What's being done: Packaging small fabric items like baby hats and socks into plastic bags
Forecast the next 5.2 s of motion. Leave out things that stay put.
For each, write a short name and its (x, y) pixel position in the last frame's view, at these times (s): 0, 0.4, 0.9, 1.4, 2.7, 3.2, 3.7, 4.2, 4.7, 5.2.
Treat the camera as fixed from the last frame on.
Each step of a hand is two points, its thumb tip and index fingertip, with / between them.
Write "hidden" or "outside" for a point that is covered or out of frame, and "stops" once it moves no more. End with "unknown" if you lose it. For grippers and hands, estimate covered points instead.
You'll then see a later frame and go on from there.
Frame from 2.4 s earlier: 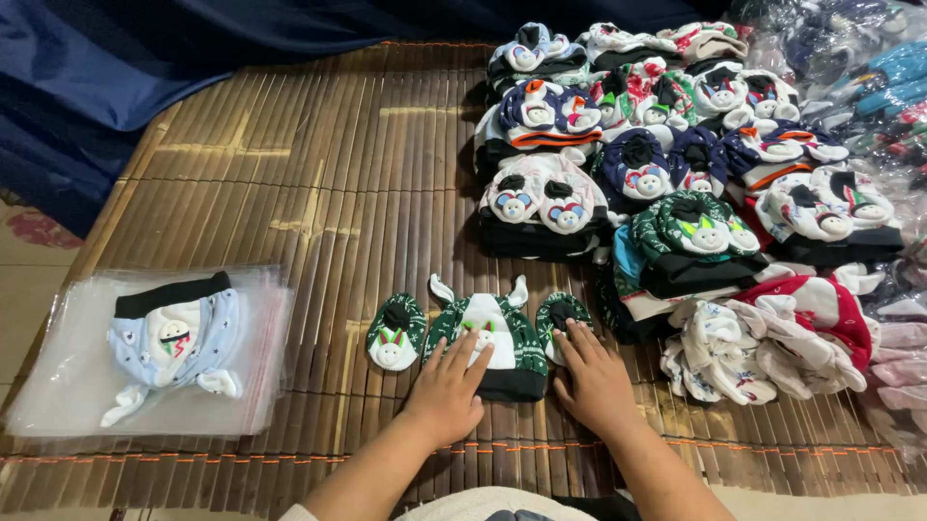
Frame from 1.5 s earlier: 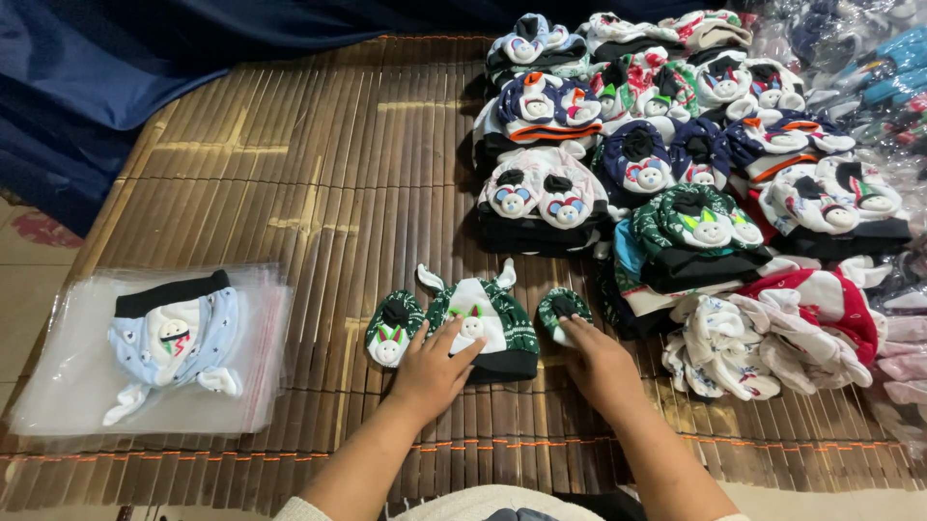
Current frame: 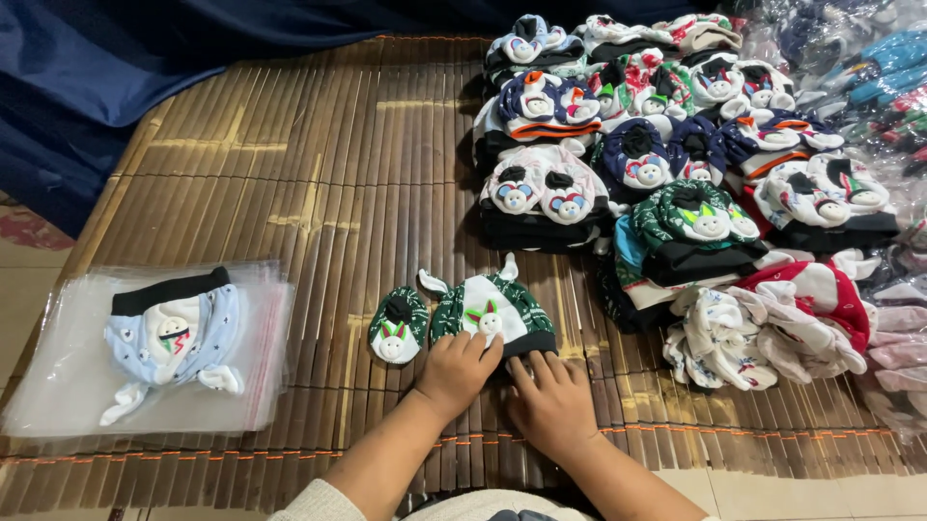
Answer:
green and white baby bootie: (398, 324) (398, 324) (393, 323) (417, 302) (583, 325) (462, 379) (460, 387) stops
left hand: (491, 354)/(498, 333) (483, 358)/(494, 337) (473, 356)/(484, 337) (463, 382)/(463, 381) (478, 322)/(478, 319) (474, 338)/(480, 331) (454, 366)/(465, 346) (444, 381)/(436, 353) (430, 368)/(443, 363) (489, 333)/(478, 292)
right hand: (514, 389)/(515, 354) (541, 376)/(530, 354) (401, 373)/(392, 328) (436, 314)/(433, 294) (584, 359)/(595, 317) (469, 398)/(457, 366) (470, 413)/(459, 376) (539, 365)/(532, 355) (547, 381)/(539, 364) (488, 333)/(477, 300)

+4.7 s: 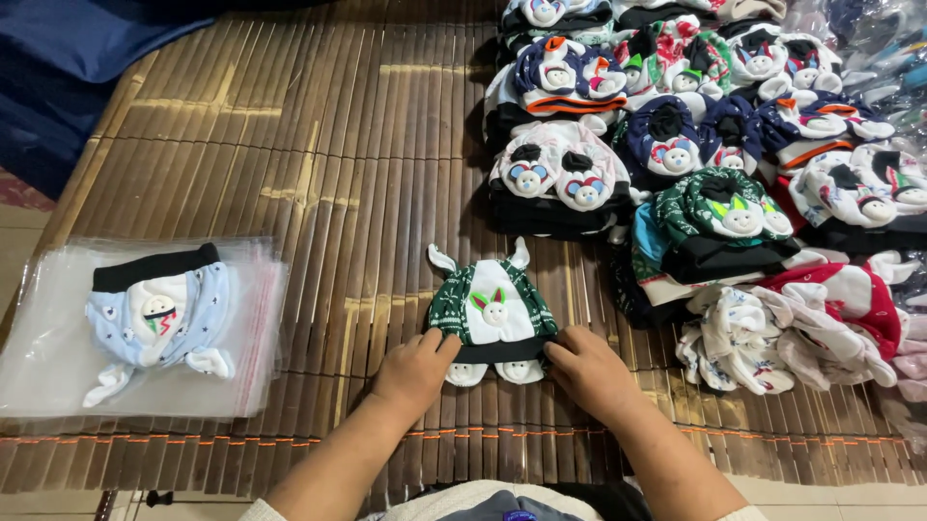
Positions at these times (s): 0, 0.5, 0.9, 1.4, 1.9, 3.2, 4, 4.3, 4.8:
left hand: (436, 349)/(450, 345) (499, 317)/(489, 274) (483, 314)/(475, 270) (440, 337)/(418, 341) (441, 339)/(422, 337) (491, 320)/(468, 271) (487, 325)/(471, 271) (487, 333)/(472, 288) (306, 352)/(271, 318)
right hand: (555, 368)/(548, 350) (498, 317)/(488, 282) (501, 301)/(491, 274) (531, 333)/(548, 333) (539, 343)/(549, 323) (500, 332)/(494, 294) (491, 335)/(504, 278) (491, 344)/(510, 293) (527, 327)/(522, 298)

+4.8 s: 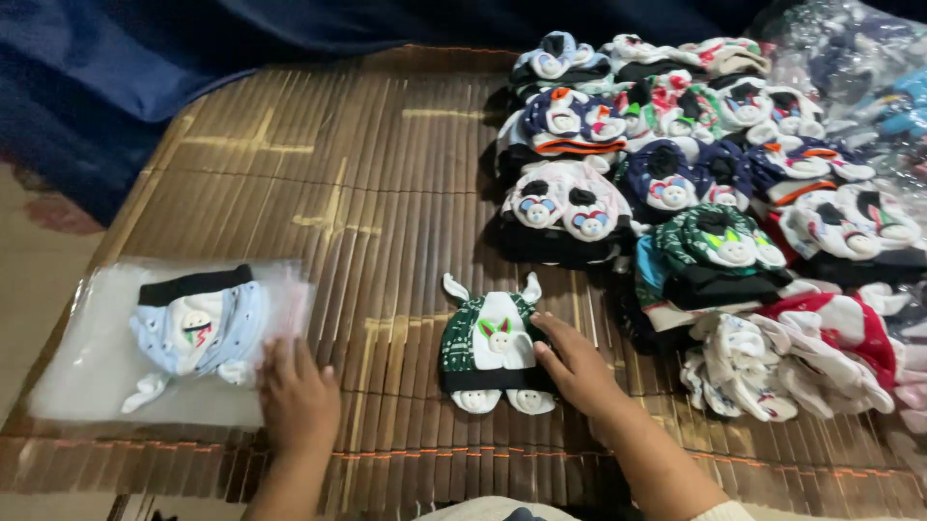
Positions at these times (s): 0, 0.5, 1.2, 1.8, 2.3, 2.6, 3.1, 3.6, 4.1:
green and white baby hat: (495, 342) (494, 347) (494, 347) (494, 347) (494, 347) (494, 347) (494, 347) (498, 346) (522, 347)
green and white baby bootie: (530, 401) hidden hidden hidden hidden hidden hidden (532, 407) (565, 402)
green and white baby bootie: (477, 399) (477, 399) (477, 399) (477, 399) (477, 399) (477, 399) (477, 399) (481, 407) (511, 410)
light blue baby hat: (197, 323) (197, 323) (197, 323) (197, 323) (205, 302) (201, 297) (165, 341) stops
clear plastic bag: hidden (166, 349) (187, 348) (316, 361) (368, 382) (369, 379) (368, 387) (371, 347) (362, 342)
left hand: (327, 373)/(296, 340) (261, 389)/(258, 380) (294, 383)/(262, 357) (283, 361)/(251, 340) (225, 349)/(204, 327) (193, 338)/(186, 316) (257, 376)/(223, 357) (426, 373)/(381, 345) (428, 387)/(409, 336)
right hand: (539, 350)/(534, 321) (386, 359)/(386, 361) (293, 354)/(279, 359) (417, 349)/(398, 359) (469, 370)/(451, 369) (471, 367)/(452, 366) (462, 379)/(445, 371) (530, 363)/(568, 366) (564, 367)/(574, 340)

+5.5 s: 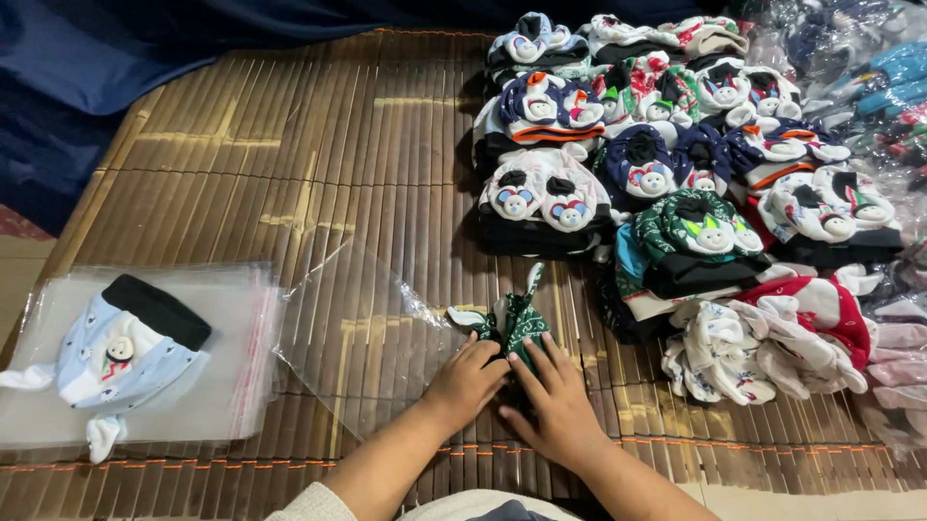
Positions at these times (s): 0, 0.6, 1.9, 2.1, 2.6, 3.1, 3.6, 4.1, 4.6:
green and white baby hat: (513, 327) (507, 336) (469, 385) (489, 368) (493, 358) (462, 386) (466, 339) (457, 333) (447, 324)
clear plastic bag: (369, 336) (366, 340) (383, 303) (379, 303) (373, 307) (385, 317) (427, 311) (442, 321) (437, 324)
left hand: (497, 380)/(507, 362) (447, 412)/(426, 358) (424, 347)/(438, 324) (427, 352)/(441, 327) (432, 359)/(444, 330) (446, 363)/(451, 328) (486, 387)/(502, 346) (506, 401)/(521, 361) (506, 402)/(493, 344)
right hand: (503, 410)/(512, 356) (520, 404)/(509, 359) (521, 417)/(489, 375) (529, 395)/(510, 351) (526, 385)/(519, 342) (484, 423)/(472, 372) (494, 410)/(510, 363) (499, 412)/(501, 363) (489, 381)/(491, 339)

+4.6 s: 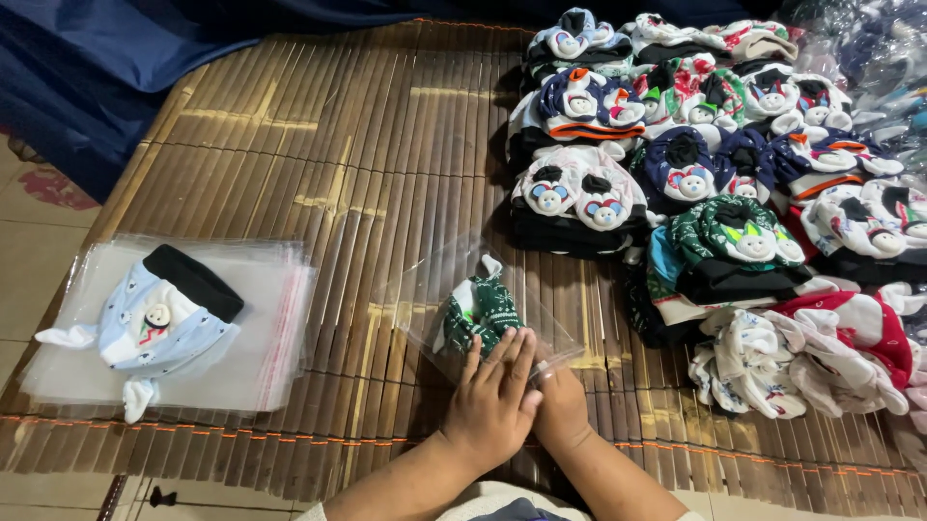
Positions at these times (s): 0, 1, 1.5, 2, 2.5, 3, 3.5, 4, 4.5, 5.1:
green and white baby hat: (484, 316) (487, 327) (472, 316) (468, 304) (466, 299) (470, 298) (475, 299) (475, 314) stops
green and white baby bootie: hidden hidden hidden hidden hidden (510, 339) (514, 338) (506, 369) stops
green and white baby bootie: hidden hidden (457, 374) (453, 362) (452, 355) (462, 352) (464, 352) (451, 370) stops
clear plastic bag: (482, 313) (483, 329) (476, 332) (476, 334) (477, 331) (487, 345) (486, 343) (484, 359) stops
left hand: (539, 397)/(531, 339) (538, 412)/(553, 378) (532, 418)/(549, 380) (535, 419)/(550, 384) (533, 420)/(549, 386) (470, 393)/(475, 358) (425, 347)/(406, 318) (407, 335)/(398, 316) (416, 325)/(402, 304) (411, 316)/(398, 298)
right hand: (520, 376)/(526, 334) (507, 414)/(498, 362) (479, 374)/(461, 341) (465, 371)/(449, 342) (459, 362)/(447, 332) (568, 475)/(546, 468) (540, 332)/(553, 325) (550, 337)/(550, 342) (538, 321)/(541, 322) (540, 318)/(541, 321)

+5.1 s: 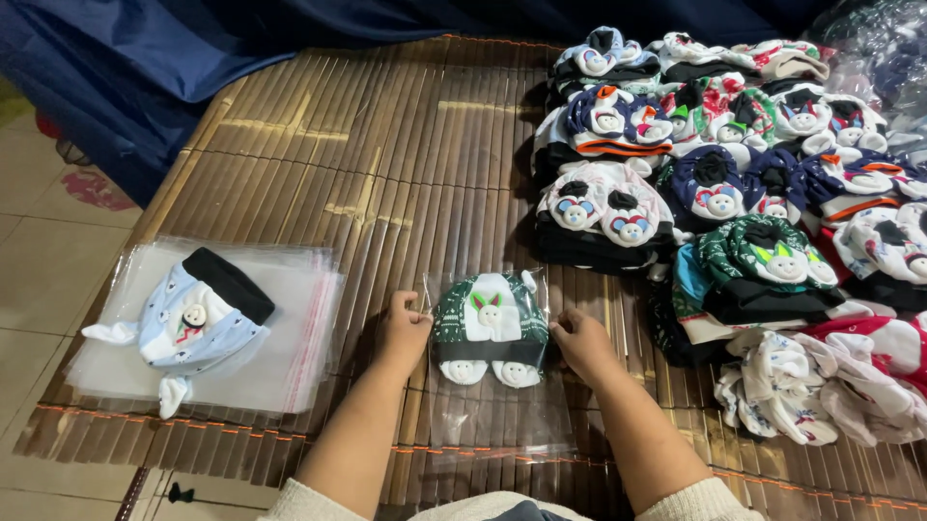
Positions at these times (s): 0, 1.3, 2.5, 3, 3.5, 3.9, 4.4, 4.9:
left hand: (427, 319)/(414, 301) (424, 305)/(416, 268) (426, 327)/(425, 327) (418, 322)/(417, 321) (428, 336)/(421, 339) (486, 308)/(487, 268) (486, 314)/(485, 273) (480, 315)/(481, 276)
right hand: (556, 326)/(557, 329) (550, 334)/(553, 334) (550, 342)/(551, 336) (555, 334)/(559, 333) (559, 339)/(563, 339) (499, 310)/(504, 278) (494, 314)/(498, 277) (505, 314)/(512, 279)

